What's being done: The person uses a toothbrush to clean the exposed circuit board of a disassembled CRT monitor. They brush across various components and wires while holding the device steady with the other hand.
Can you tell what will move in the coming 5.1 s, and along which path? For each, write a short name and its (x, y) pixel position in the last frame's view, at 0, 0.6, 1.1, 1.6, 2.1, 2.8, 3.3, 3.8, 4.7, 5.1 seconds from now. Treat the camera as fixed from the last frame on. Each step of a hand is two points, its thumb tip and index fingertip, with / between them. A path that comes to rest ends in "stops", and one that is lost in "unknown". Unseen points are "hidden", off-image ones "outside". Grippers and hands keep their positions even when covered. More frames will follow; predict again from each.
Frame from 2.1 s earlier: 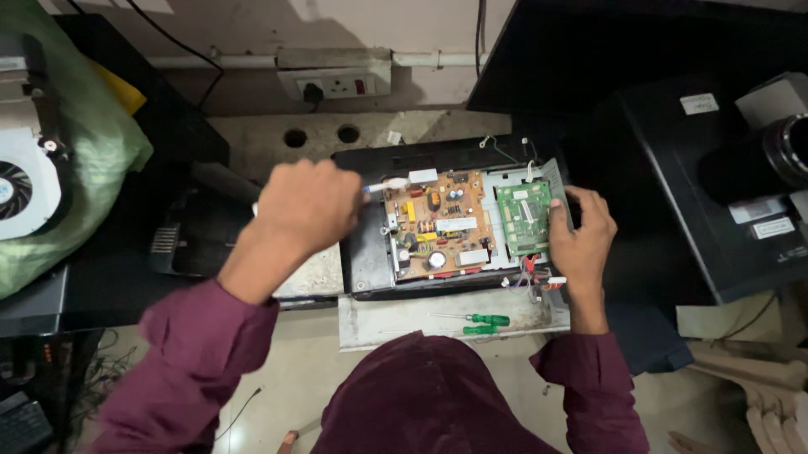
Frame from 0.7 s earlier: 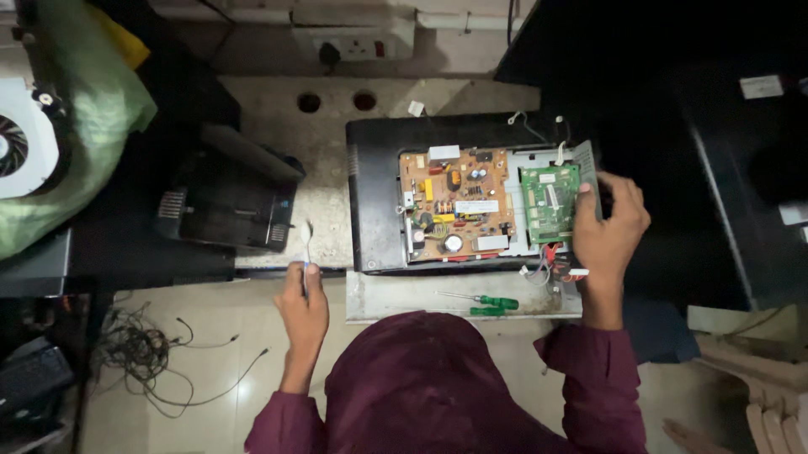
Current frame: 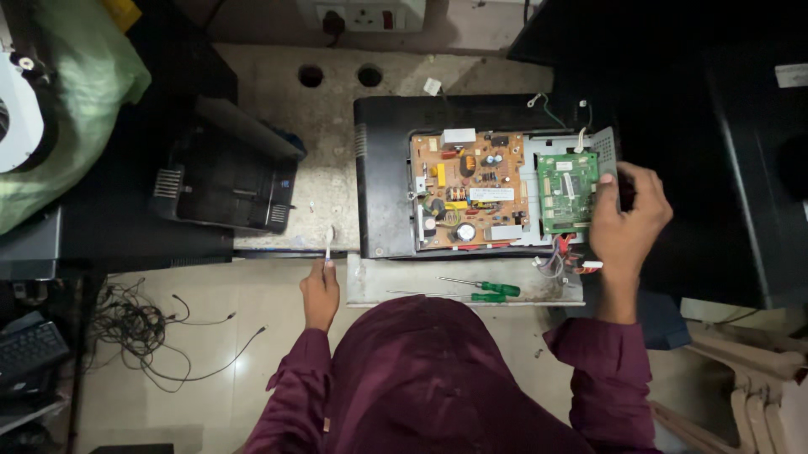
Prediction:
white and blue toothbrush: (328, 253) (327, 264) (321, 264) (333, 316) (337, 174) (370, 117) (384, 125) (385, 130) (382, 96) (483, 188)
left hand: (330, 265)/(330, 270) (330, 270)/(333, 277) (320, 273)/(319, 283) (336, 317)/(330, 320) (330, 185)/(320, 186) (370, 118)/(370, 109) (384, 132)/(379, 125) (381, 131)/(376, 127) (386, 113)/(374, 103) (495, 202)/(482, 182)
right hand: (609, 176)/(616, 167) (611, 180)/(620, 166) (612, 180)/(621, 168) (609, 181)/(619, 168) (611, 180)/(620, 170) (614, 181)/(622, 172) (613, 182)/(622, 172) (612, 183)/(619, 173) (624, 179)/(638, 168) (507, 230)/(513, 197)

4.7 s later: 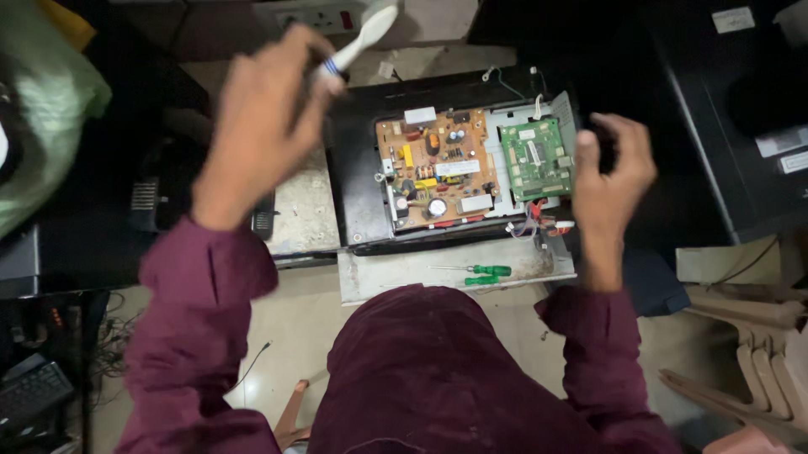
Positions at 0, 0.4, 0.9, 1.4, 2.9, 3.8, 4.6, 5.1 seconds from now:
white and blue toothbrush: (331, 67) (437, 145) (471, 140) (469, 140) (534, 137) (535, 295) (555, 267) (500, 262)
left hand: (337, 83)/(325, 75) (449, 156)/(435, 140) (392, 152)/(392, 132) (388, 156)/(389, 133) (388, 161)/(389, 134) (402, 162)/(394, 137) stops
right hand: (579, 132)/(592, 120) (465, 184)/(467, 152) (486, 177)/(490, 151) (487, 183)/(481, 140) (566, 145)/(534, 131) (550, 302)/(538, 299) (556, 276)/(553, 273) (508, 276)/(501, 275)

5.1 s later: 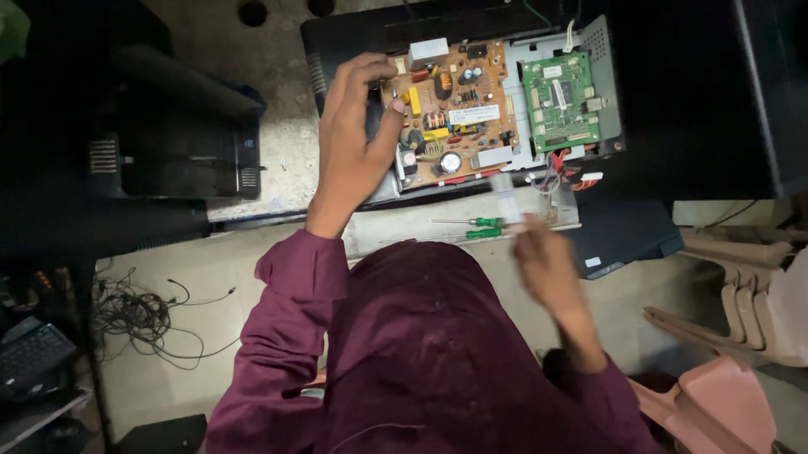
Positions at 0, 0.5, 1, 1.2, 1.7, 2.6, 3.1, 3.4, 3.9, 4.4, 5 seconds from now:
white and blue toothbrush: (511, 212) (436, 238) (409, 239) (412, 221) (411, 252) (390, 217) (374, 162) (355, 126) (355, 123) (385, 229) (476, 250)
left hand: (396, 104)/(386, 73) (399, 101)/(390, 72) (346, 72)/(356, 50) (303, 104)/(308, 77) (360, 238)/(361, 241) (379, 250)/(393, 286) (364, 190)/(372, 236) (349, 143)/(352, 193) (350, 142)/(350, 195) (375, 260)/(377, 308) (434, 300)/(414, 300)
right hand: (520, 227)/(512, 225) (442, 262)/(445, 261) (421, 258)/(412, 256) (415, 237)/(409, 240) (408, 275)/(405, 268) (408, 252)/(403, 241) (412, 262)/(406, 250) (410, 268)/(404, 258) (413, 270)/(410, 263) (412, 272)/(409, 265) (457, 263)/(443, 252)

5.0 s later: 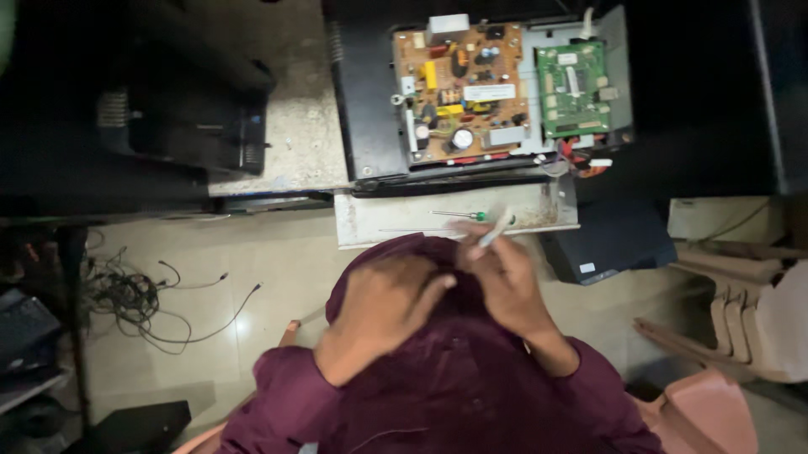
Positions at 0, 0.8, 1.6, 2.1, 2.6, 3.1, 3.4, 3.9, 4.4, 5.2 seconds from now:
white and blue toothbrush: (489, 236) (632, 145) (572, 264) (614, 200) (583, 196) (584, 193) (584, 191) (584, 187) (456, 195) (442, 198)
bundle of red and grey wires with white connectors: (571, 160) (571, 160) (571, 160) (567, 147) (570, 159) (603, 144) (585, 162) stops
left hand: (444, 282)/(424, 282) (434, 115)/(415, 80) (419, 125)/(406, 91) (565, 212)/(591, 180) (559, 210)/(574, 199) (592, 154)/(618, 141) (554, 224)/(575, 205) (418, 95)/(403, 53) stops
right hand: (470, 247)/(455, 237) (640, 168)/(634, 158) (604, 288)/(607, 294) (623, 222)/(617, 211) (571, 218)/(564, 210) (523, 227)/(522, 209) (558, 215)/(565, 205) (576, 199)/(577, 192) (467, 215)/(469, 196) (452, 224)/(456, 202)

